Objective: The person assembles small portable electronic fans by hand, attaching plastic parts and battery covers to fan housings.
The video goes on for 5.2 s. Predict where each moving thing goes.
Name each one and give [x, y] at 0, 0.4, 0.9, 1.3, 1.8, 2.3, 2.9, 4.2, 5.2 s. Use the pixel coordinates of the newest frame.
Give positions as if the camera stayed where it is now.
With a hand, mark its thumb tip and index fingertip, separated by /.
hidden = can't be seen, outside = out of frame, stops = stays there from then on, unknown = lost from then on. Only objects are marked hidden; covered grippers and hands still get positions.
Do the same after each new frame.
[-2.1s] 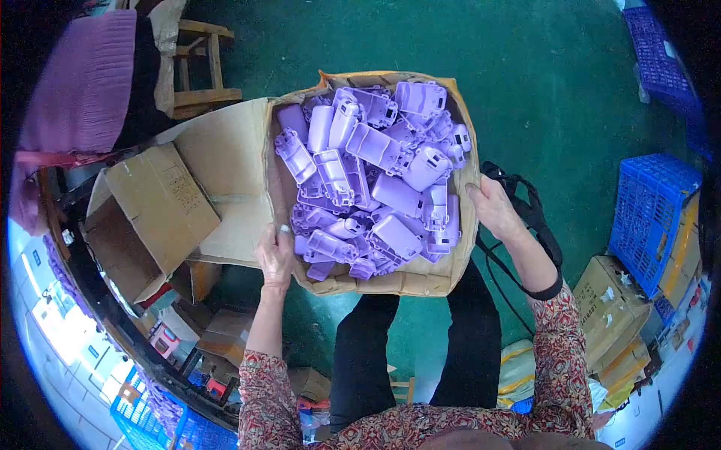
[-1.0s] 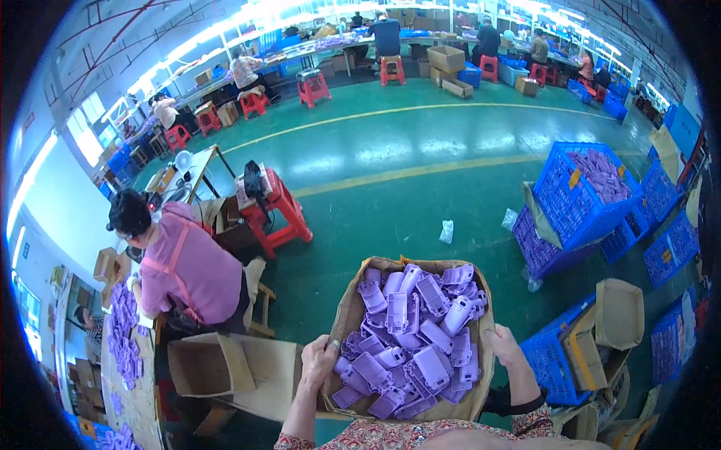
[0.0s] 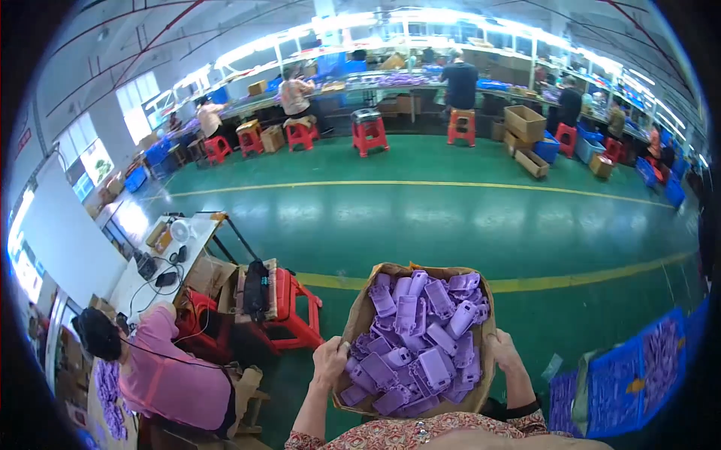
cardboard tray of purple covers: [415, 342] [355, 221] [302, 167] [277, 145] [267, 128] [264, 117] [279, 103] [310, 80] [320, 77]
black mesh bag: [509, 411] [425, 259] [350, 178] [315, 149] [294, 129] [285, 117] [289, 106] hidden hidden
left hand: [347, 339]/[341, 344] [307, 226]/[304, 231] [267, 176]/[265, 180] [251, 155]/[249, 158] [246, 133]/[244, 135] [245, 122]/[245, 124] [265, 104]/[267, 104] [299, 81]/[301, 81] [308, 79]/[310, 79]
right hand: [488, 332]/[484, 334] [409, 215]/[406, 219] [336, 157]/[335, 161] [304, 137]/[304, 141] [288, 122]/[289, 125] [282, 112]/[283, 114] [294, 100]/[294, 102] [323, 77]/[323, 79] [330, 75]/[331, 76]

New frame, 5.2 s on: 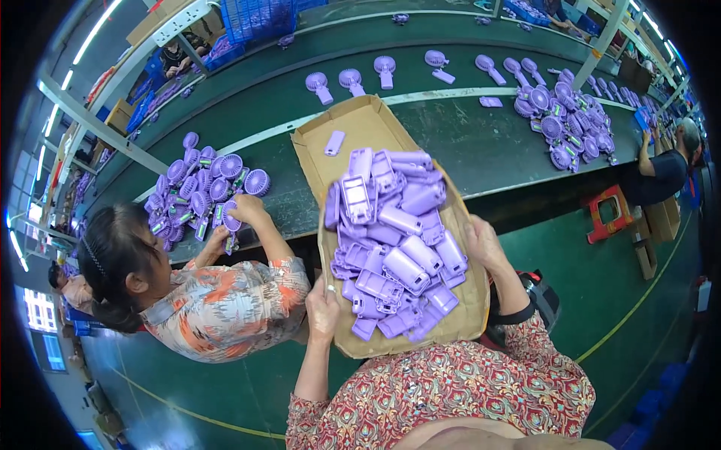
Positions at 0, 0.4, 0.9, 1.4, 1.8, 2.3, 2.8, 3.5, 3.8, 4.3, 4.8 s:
cardboard tray of purple covers: [400, 253] [402, 252] [401, 255] [400, 250] [408, 260] [409, 268] [402, 355] [366, 434] outside [248, 449] [174, 411]
left hand: [332, 290]/[334, 272] [333, 289]/[334, 273] [337, 298]/[335, 280] [334, 293]/[333, 277] [341, 297]/[338, 279] [337, 316]/[332, 296] [324, 378]/[323, 361] outside/[303, 449] outside outside [176, 436]/[179, 437]
right hand: [467, 227]/[463, 225] [467, 222]/[464, 220] [470, 226]/[467, 224] [468, 225]/[464, 221] [468, 232]/[465, 227] [482, 249]/[477, 238] [486, 351]/[482, 339] [438, 429]/[434, 418] outside [255, 440]/[253, 436] [172, 391]/[174, 388]

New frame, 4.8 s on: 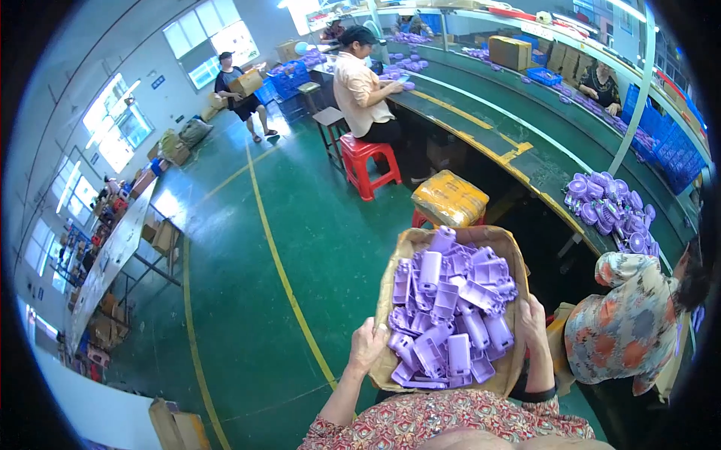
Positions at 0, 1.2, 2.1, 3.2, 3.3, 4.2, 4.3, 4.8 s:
cardboard tray of purple covers: [451, 310] [434, 157] [452, 117] [453, 104] stops
black mesh bag: hidden hidden [432, 129] [483, 123] [493, 125] [532, 131] [537, 135] [549, 138]
left hand: [384, 328]/[379, 331] [393, 122]/[392, 126] [419, 96]/[421, 97] [436, 96]/[441, 92] [439, 96]/[444, 94] [516, 135]/[528, 125] [523, 142]/[535, 131] [526, 151]/[532, 140]
right hand: [524, 304]/[519, 302] [465, 149]/[466, 148] [460, 122]/[466, 127] [540, 90]/[543, 96] [549, 88]/[553, 94] [577, 111]/[580, 116] [574, 111]/[577, 115] [571, 141]/[573, 139]

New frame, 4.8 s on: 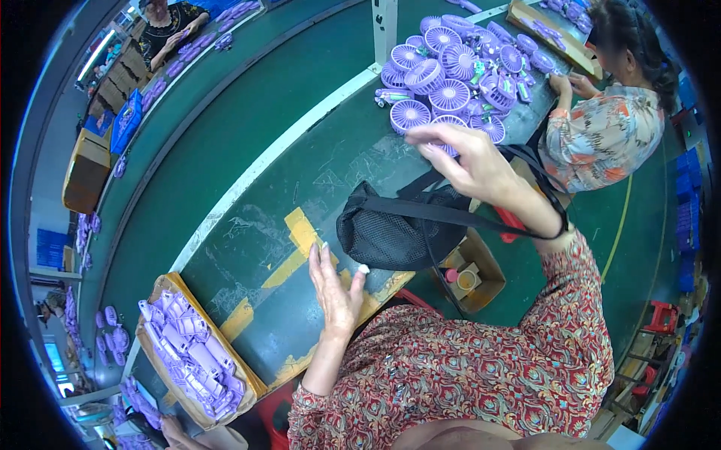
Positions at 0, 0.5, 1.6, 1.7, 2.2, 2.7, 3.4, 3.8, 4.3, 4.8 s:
black mesh bag: [397, 228] [411, 203] stops
purple handheld fan: [449, 133] [449, 133] [448, 148] [439, 147] [417, 10] [261, 338] [241, 341] [246, 338] [268, 332] [273, 332]
left hand: [362, 271]/[329, 245] [358, 209]/[345, 198] [322, 254]/[321, 244] [319, 261]/[318, 252] [302, 279]/[298, 269] [255, 340]/[227, 305] [232, 352]/[239, 333] [242, 344]/[248, 328] [262, 342]/[269, 324] [270, 335]/[271, 321]
right hand: [428, 149]/[414, 132] [461, 176]/[460, 168] [446, 139]/[475, 134] [434, 141]/[455, 138] [434, 4]/[428, 2] [257, 328]/[251, 288] [304, 362]/[292, 348] [300, 324]/[299, 324] [294, 310]/[301, 311] [296, 343]/[293, 339]

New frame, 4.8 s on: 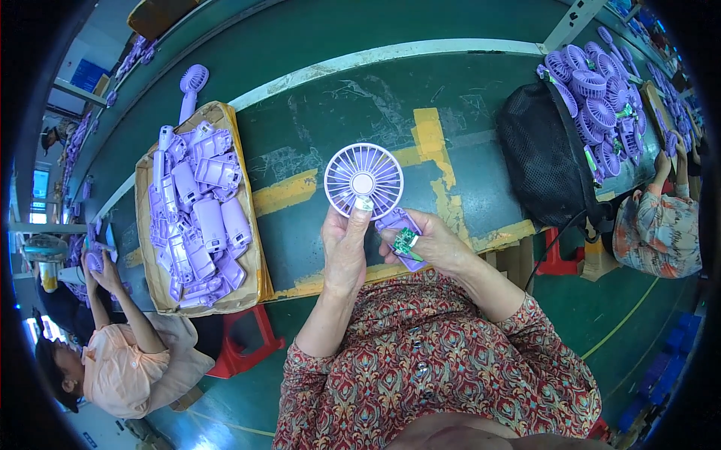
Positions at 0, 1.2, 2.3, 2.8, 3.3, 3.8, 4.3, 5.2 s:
purple handheld fan: [374, 200] [385, 203] [385, 191] [384, 192] [384, 192] [392, 174] [385, 186] [373, 204]
left hand: [361, 204]/[360, 190] [384, 233]/[384, 226] unknown
right hand: [385, 234]/[376, 229] [397, 215]/[387, 226] [403, 196]/[386, 203] [401, 200]/[386, 207] [397, 221]/[384, 211] [405, 198]/[389, 192] [393, 199]/[381, 203] [385, 218]/[375, 218]

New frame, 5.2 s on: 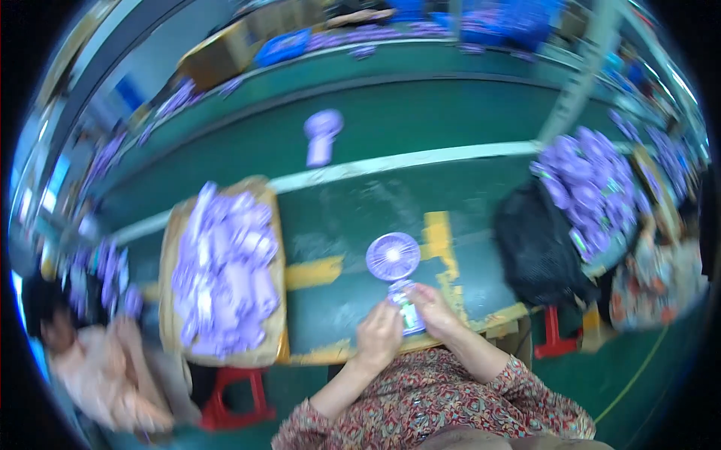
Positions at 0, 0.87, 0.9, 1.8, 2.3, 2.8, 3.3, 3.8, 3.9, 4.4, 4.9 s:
purple handheld fan: [398, 277] [408, 268] [409, 268] [410, 264] [407, 263] [405, 265] [402, 267] [417, 269] [422, 266] [433, 256] [380, 134]
purple battery cover: hidden [265, 222] [270, 220] [391, 293] [407, 292] [406, 294] [406, 296] [413, 298] [415, 295] [423, 288] [366, 149]
left hand: [398, 316]/[398, 311] [270, 233]/[270, 222] [274, 232]/[273, 222] [398, 309]/[378, 290] [410, 309]/[392, 283] [411, 310]/[390, 285] [411, 316]/[389, 288] [416, 312]/[397, 298] [420, 312]/[411, 308] [423, 305]/[416, 299] [366, 156]/[356, 147]
right hand: [405, 289]/[396, 289] [415, 278]/[403, 281] [415, 276]/[404, 280] [416, 275]/[405, 277] [420, 295]/[402, 273] [417, 302]/[400, 274] [410, 298]/[399, 275] [417, 287]/[408, 278] [423, 284]/[412, 273] [429, 274]/[420, 261] [508, 220]/[506, 212]

